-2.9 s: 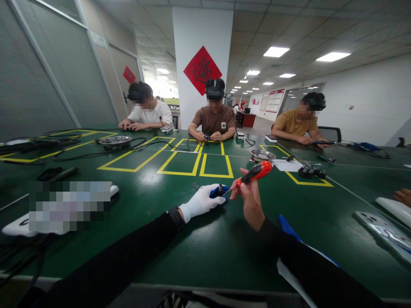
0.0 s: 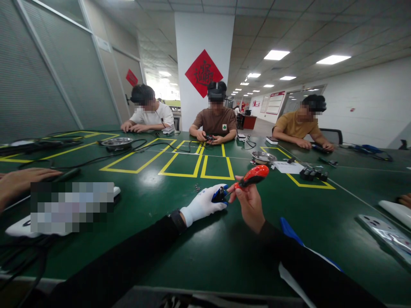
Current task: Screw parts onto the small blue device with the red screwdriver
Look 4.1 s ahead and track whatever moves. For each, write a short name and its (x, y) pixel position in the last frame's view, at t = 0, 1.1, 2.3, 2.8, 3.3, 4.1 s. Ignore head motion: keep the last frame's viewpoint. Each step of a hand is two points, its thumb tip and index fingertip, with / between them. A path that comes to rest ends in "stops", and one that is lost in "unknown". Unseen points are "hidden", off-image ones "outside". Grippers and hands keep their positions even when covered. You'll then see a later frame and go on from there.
red and black screwdriver: (250, 179) (253, 179) (252, 181) (252, 180) (246, 179) (257, 187)
left hand: (226, 205)/(227, 185) (227, 201)/(227, 195) (225, 206)/(227, 192) (226, 201)/(225, 200) (226, 201)/(224, 201) (226, 209)/(225, 180)
right hand: (238, 189)/(237, 178) (238, 186)/(242, 182) (237, 189)/(237, 182) (237, 188)/(238, 183) (234, 189)/(237, 182) (264, 177)/(258, 186)

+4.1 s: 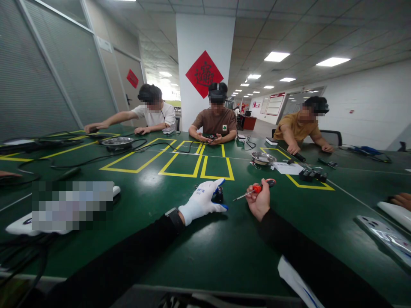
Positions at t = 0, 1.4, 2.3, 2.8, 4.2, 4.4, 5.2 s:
red and black screwdriver: (257, 188) (254, 187) (246, 183) (233, 182) stops
left hand: (226, 209)/(225, 181) (223, 209)/(223, 183) (197, 180)/(192, 174) (193, 176)/(192, 176) (203, 177)/(203, 176) (200, 175)/(202, 176) (199, 177)/(202, 178)
right hand: (264, 179)/(258, 187) (263, 177)/(254, 185) (244, 178)/(242, 177) (235, 185)/(235, 179) (240, 183)/(238, 179) stops

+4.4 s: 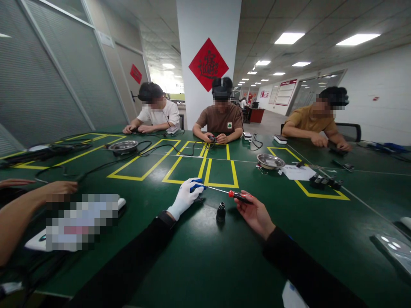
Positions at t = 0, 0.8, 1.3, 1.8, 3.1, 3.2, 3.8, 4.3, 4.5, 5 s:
red and black screwdriver: (236, 196) (236, 198) (236, 202) (233, 204) (231, 201) stops
left hand: (202, 187)/(205, 186) (201, 189)/(204, 189) (204, 188)/(206, 186) (216, 190)/(218, 187) (224, 196)/(227, 197) (224, 196)/(227, 197) (214, 188)/(221, 188) (226, 223)/(227, 196) (228, 220)/(229, 200) (230, 222)/(232, 201)
right hand: (246, 197)/(244, 191) (246, 199)/(244, 194) (239, 211)/(235, 207) (233, 212)/(230, 207) (227, 202)/(227, 202) (228, 202)/(227, 203) (232, 198)/(229, 198) (233, 218)/(228, 217) (229, 218)/(224, 219) (228, 216)/(225, 216)

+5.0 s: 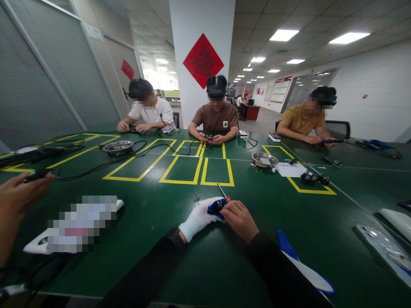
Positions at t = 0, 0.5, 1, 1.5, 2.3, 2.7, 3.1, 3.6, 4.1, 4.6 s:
red and black screwdriver: (227, 199) (227, 199) (227, 199) (227, 199) (227, 199) (228, 199) (235, 194) (242, 183) (244, 187) (241, 192)
left hand: (225, 219)/(227, 199) (226, 218)/(227, 199) (225, 217)/(226, 199) (225, 216)/(226, 197) (223, 216)/(224, 197) (223, 207)/(223, 197) (223, 209)/(224, 198) (224, 212)/(225, 198) (222, 216)/(225, 201) (223, 218)/(224, 197)
right hand: (223, 214)/(221, 213) (224, 215)/(220, 213) (224, 214)/(221, 213) (223, 211)/(221, 211) (229, 205)/(225, 204) (227, 205)/(229, 202) (238, 192)/(240, 194) (248, 186)/(247, 185) (252, 185)/(251, 187) (240, 191)/(236, 191)

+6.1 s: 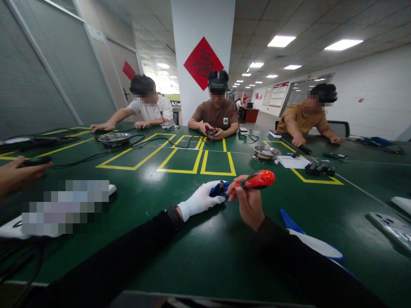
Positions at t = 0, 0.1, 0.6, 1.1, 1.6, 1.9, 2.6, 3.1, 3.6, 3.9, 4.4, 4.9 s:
red and black screwdriver: (254, 181) (255, 181) (254, 180) (254, 180) (245, 176) (253, 180) (257, 177) (256, 180) (256, 185) (252, 180) (257, 176) (258, 177)
left hand: (225, 199)/(226, 185) (225, 199)/(226, 185) (225, 198)/(226, 185) (225, 197)/(226, 190) (226, 195)/(225, 192) (226, 196)/(224, 194) (226, 195)/(226, 193) (226, 195)/(225, 193) (226, 196)/(225, 195) (226, 196)/(225, 193) stops
right hand: (237, 187)/(236, 184) (237, 187)/(236, 184) (237, 186)/(236, 184) (237, 186)/(235, 183) (230, 187)/(232, 180) (233, 183)/(237, 175) (238, 181)/(242, 171) (235, 182)/(237, 181) (230, 187)/(236, 185) (236, 185)/(238, 173) (239, 184)/(240, 177) (237, 181)/(240, 177)

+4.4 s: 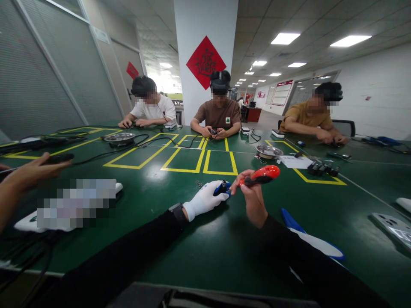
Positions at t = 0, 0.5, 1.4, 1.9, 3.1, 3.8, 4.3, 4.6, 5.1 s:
right hand: (241, 184)/(242, 177) (239, 181)/(242, 177) (241, 182)/(244, 170) (236, 185)/(235, 185) (239, 185)/(235, 188) (242, 182)/(241, 172) (250, 179)/(246, 169) (240, 180)/(244, 179) (238, 182)/(240, 183)

